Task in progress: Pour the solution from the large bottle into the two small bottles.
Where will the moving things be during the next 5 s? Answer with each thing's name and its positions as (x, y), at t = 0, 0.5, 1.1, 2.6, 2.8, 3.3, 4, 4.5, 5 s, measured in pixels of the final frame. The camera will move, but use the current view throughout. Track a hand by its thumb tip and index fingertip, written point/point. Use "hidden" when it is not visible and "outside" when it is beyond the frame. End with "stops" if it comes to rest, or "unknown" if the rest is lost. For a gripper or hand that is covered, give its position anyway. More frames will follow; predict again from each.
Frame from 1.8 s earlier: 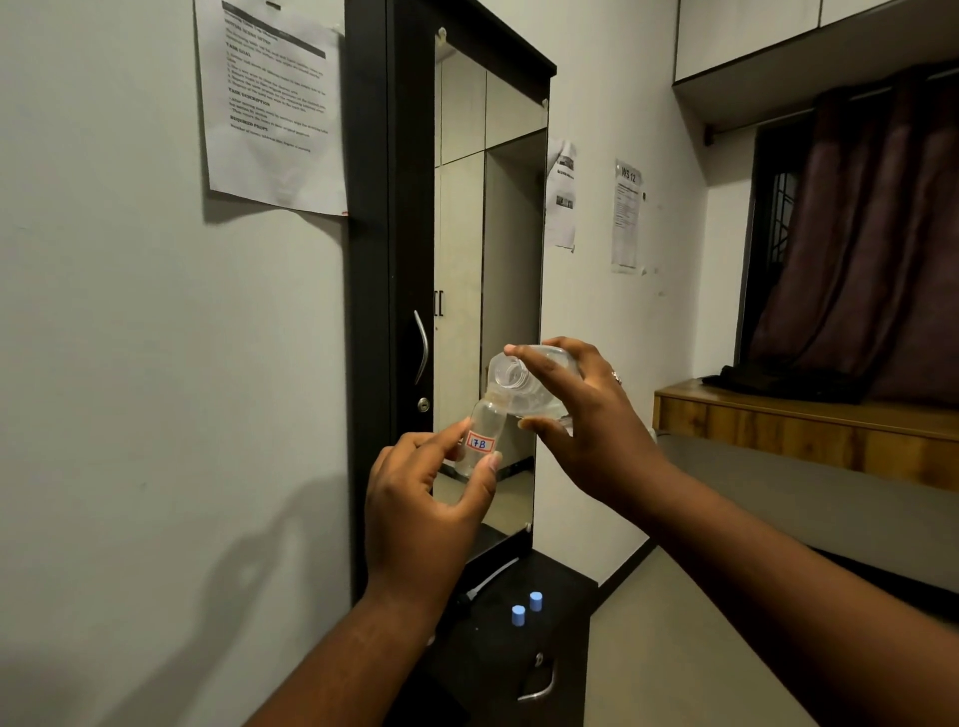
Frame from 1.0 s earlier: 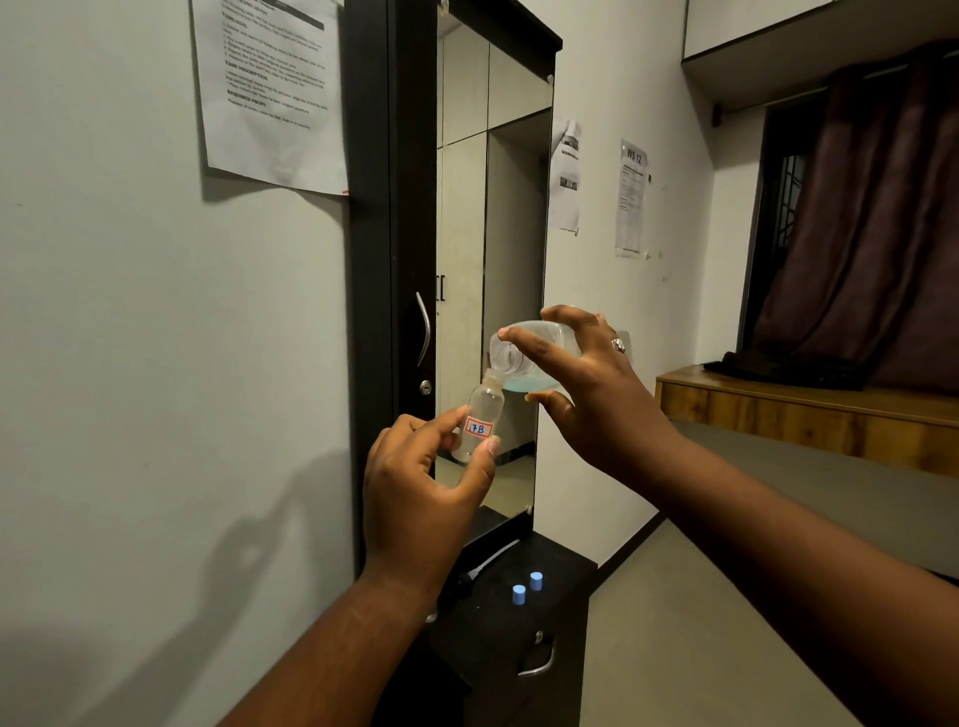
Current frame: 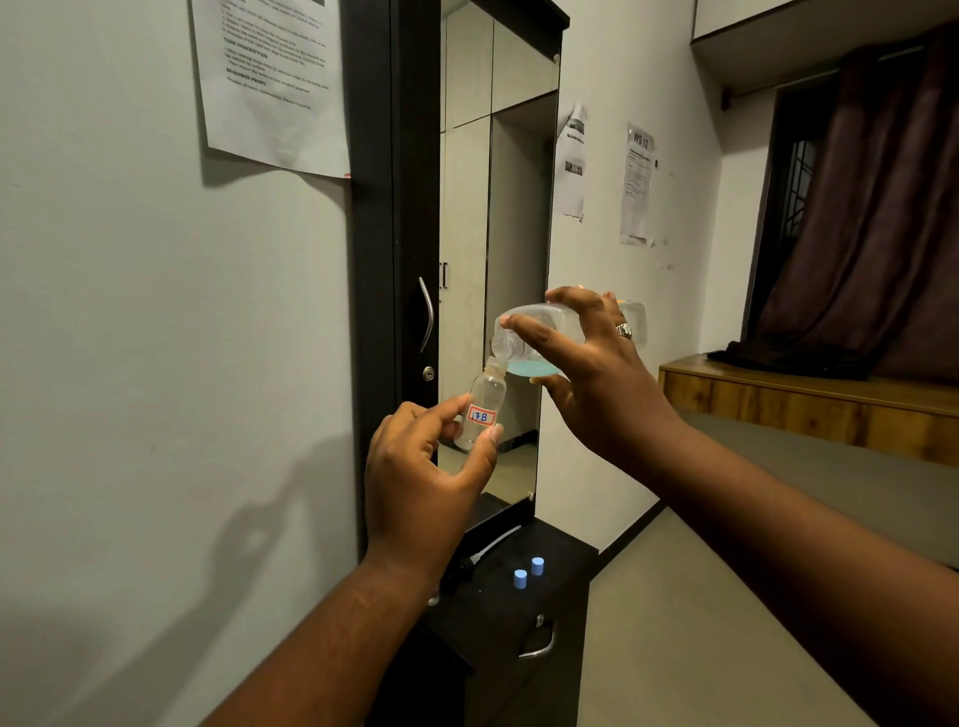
large clear solution bottle: (569, 337) (571, 337) (576, 333) (578, 328) (579, 330) (563, 352) (530, 457) (553, 499) (553, 509)
small clear labeled bottle: (482, 408) (483, 411) (485, 410) (485, 408) (486, 409) (481, 416) (482, 502) (491, 564) (489, 571)
left hand: (490, 429)/(464, 396) (491, 429)/(464, 397) (492, 429)/(466, 398) (493, 427)/(465, 397) (493, 427)/(467, 398) (488, 432)/(461, 402) (489, 514)/(473, 491) (499, 576)/(485, 562) (497, 587)/(490, 574)
right hand: (546, 375)/(518, 313) (549, 380)/(518, 318) (555, 374)/(520, 315) (557, 371)/(521, 315) (559, 373)/(522, 315) (538, 393)/(511, 326) (518, 465)/(525, 412) (541, 489)/(560, 454) (542, 492)/(563, 466)

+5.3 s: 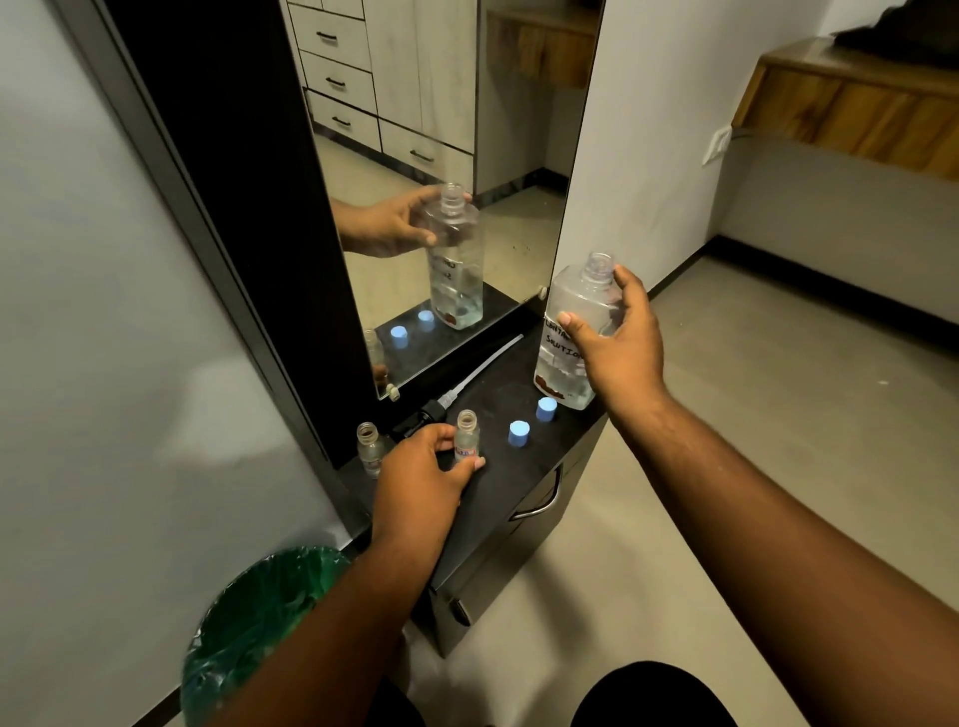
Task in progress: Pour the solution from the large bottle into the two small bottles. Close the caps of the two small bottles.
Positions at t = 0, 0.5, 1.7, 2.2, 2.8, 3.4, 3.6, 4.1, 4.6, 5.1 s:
small clear labeled bottle: (370, 448) (370, 448) (365, 428) hidden hidden hidden hidden hidden hidden hidden
small blue cap: (518, 433) (518, 433) (517, 342) hidden hidden hidden hidden hidden hidden hidden
left hand: (478, 459)/(462, 436) (415, 472)/(395, 478) (392, 452)/(349, 435) unknown
right hand: (560, 316)/(612, 264) (543, 378)/(546, 345) (500, 341)/(518, 335) unknown

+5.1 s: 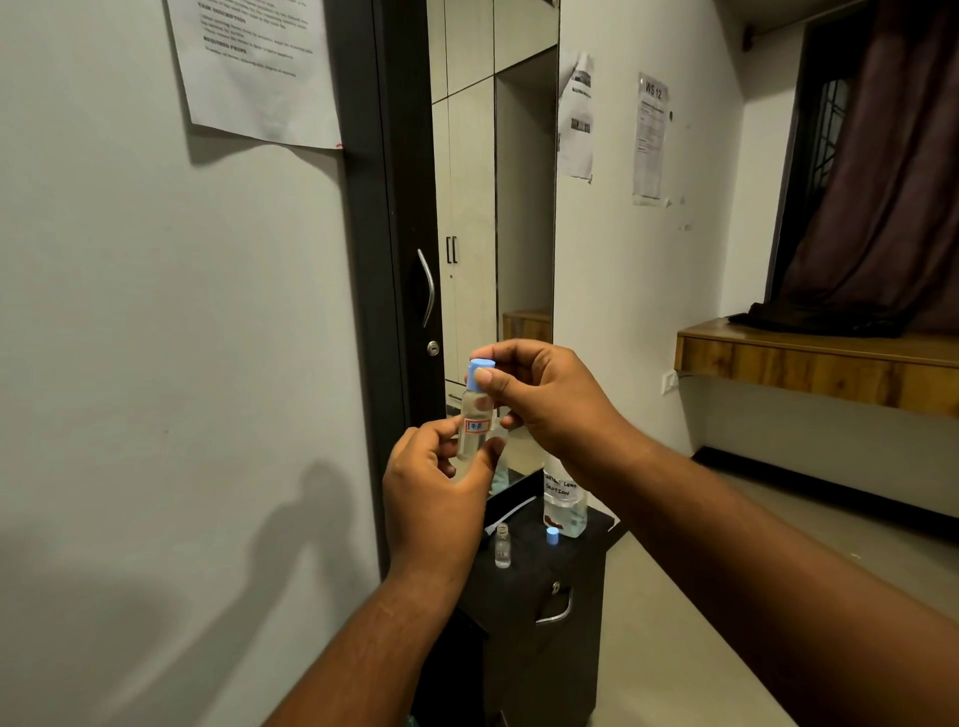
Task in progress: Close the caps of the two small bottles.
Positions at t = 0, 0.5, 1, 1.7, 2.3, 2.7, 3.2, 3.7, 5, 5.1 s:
small clear labeled bottle: (502, 547) (502, 547) (502, 547) (502, 547) (502, 545) (507, 544) (517, 476) (509, 419) (491, 385) (489, 386)
small clear labeled bottle: (475, 423) (465, 467) (458, 539) (462, 553) stops
small blue cap: (481, 375) (465, 431) (455, 512) (462, 528) stops
small blue cap: (553, 535) (553, 535) (553, 535) (547, 532) (543, 529) (540, 527) (530, 430) (508, 373) (491, 332) (489, 332)
left hand: (495, 439)/(466, 420) (479, 471)/(454, 434) (457, 534)/(455, 515) (464, 548)/(448, 549) (509, 549)/(485, 525) (519, 545)/(509, 547) (529, 477)/(510, 455) (532, 431)/(505, 397) (511, 393)/(480, 364) (510, 394)/(480, 366)
right hand: (478, 370)/(473, 356) (456, 440)/(455, 423) (455, 515)/(456, 495) (550, 537)/(538, 526) (549, 536)/(540, 525) (543, 526)/(539, 514) (532, 430)/(527, 418) (518, 359)/(500, 352) (491, 350)/(514, 274) (497, 347)/(512, 278)

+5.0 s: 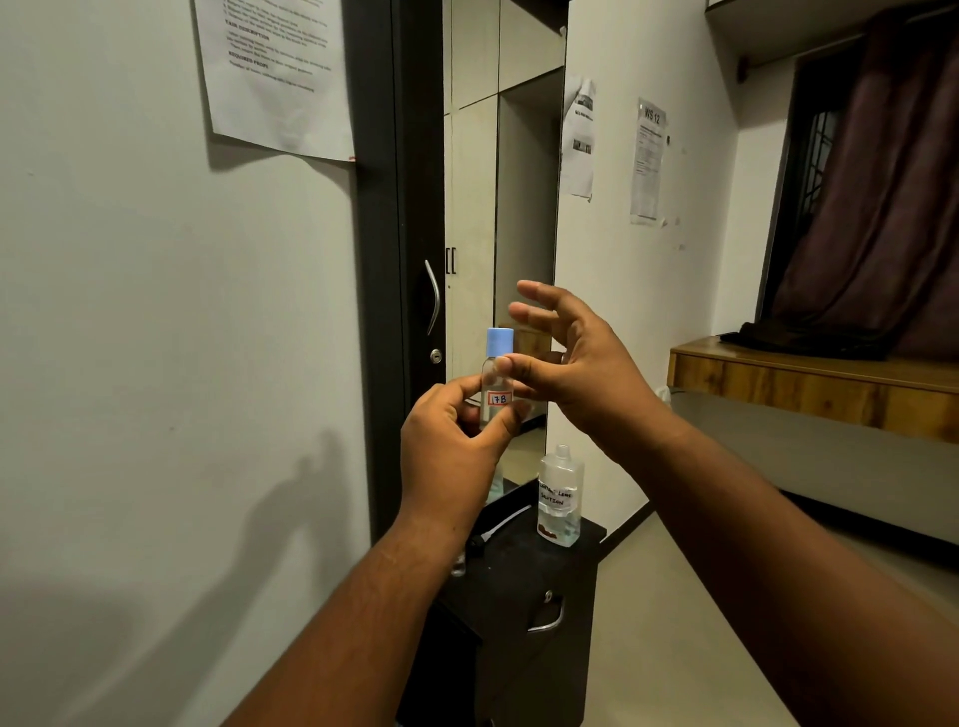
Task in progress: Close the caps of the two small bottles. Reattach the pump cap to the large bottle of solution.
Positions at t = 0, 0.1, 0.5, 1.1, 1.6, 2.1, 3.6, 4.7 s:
small clear labeled bottle: (498, 393) (495, 393) (497, 410) (477, 500) (485, 567) stops
small blue cap: (499, 342) (497, 342) (499, 366) (479, 467) (484, 538) (485, 543) stops
black pump cap with tube: (477, 544) (477, 544) (477, 544) (477, 544) (477, 544) (477, 544) (496, 490) (594, 386)
left hand: (516, 401)/(487, 372) (515, 402)/(486, 375) (515, 421)/(489, 403) (492, 512)/(475, 486) (482, 558)/(484, 544) (480, 566)/(485, 545) (458, 504)/(455, 491) (573, 486)/(556, 454)
right hand: (499, 359)/(522, 288) (505, 356)/(520, 292) (502, 359)/(488, 347) (476, 475)/(469, 457) (483, 547)/(481, 538) (485, 552)/(482, 543) (495, 495)/(488, 476) (590, 392)/(598, 376)

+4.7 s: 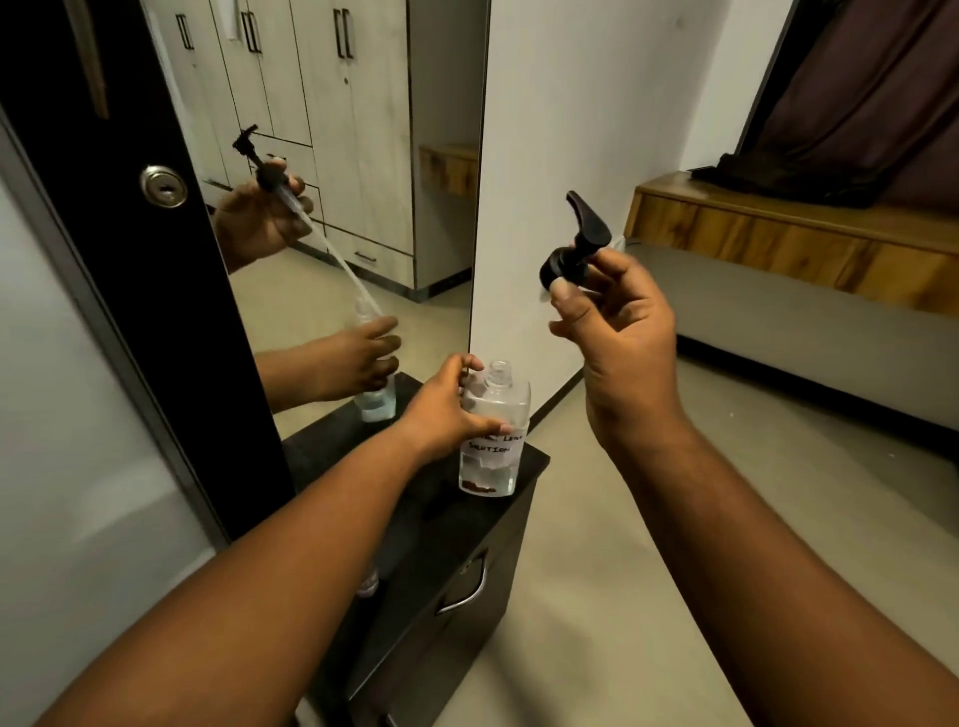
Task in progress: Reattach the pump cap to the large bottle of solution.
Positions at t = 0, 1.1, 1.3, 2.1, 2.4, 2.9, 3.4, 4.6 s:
large clear solution bottle: (493, 432) (449, 620) outside hidden hidden hidden hidden hidden
left hand: (509, 426)/(484, 368) (564, 699)/(441, 333) unknown

